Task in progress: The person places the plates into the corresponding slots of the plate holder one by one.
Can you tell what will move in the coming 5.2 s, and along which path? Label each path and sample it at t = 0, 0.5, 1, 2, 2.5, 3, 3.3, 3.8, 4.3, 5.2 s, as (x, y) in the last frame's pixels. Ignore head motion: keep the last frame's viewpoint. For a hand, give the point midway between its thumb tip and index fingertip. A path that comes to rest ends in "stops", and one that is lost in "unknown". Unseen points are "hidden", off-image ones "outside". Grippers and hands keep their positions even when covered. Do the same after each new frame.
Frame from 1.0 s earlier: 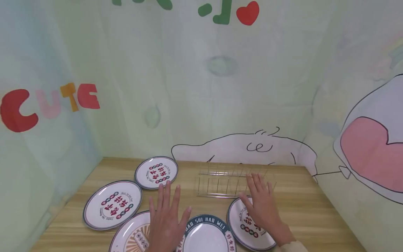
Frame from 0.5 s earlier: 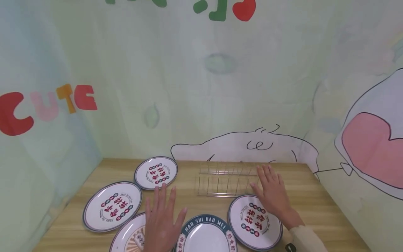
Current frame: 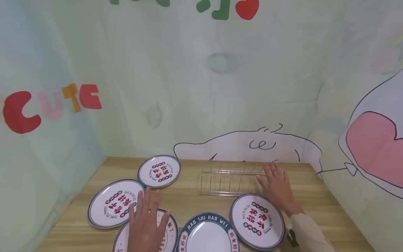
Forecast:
white plate with red Chinese characters: (117, 203) (117, 203) (117, 203) (117, 203) (119, 202) (117, 202) (117, 200) (115, 199) (114, 193) (142, 171)
left hand: (158, 199) (140, 198) (114, 192) (97, 196) (99, 196) (98, 194) (97, 189) (91, 184) (90, 175) (118, 153)

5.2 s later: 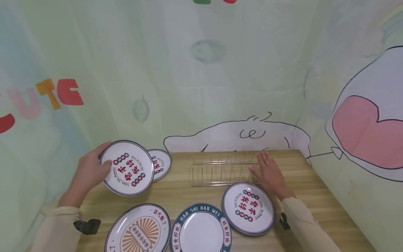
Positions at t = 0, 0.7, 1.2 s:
white plate with red Chinese characters: (127, 168) (149, 159) (163, 154)
left hand: (103, 150) (128, 142) (143, 138)

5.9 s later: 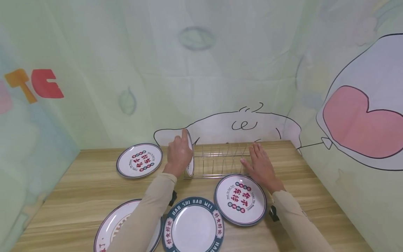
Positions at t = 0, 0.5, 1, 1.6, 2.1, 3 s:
left hand: (179, 140) (179, 138) (180, 135) (164, 136) (143, 146) (126, 164)

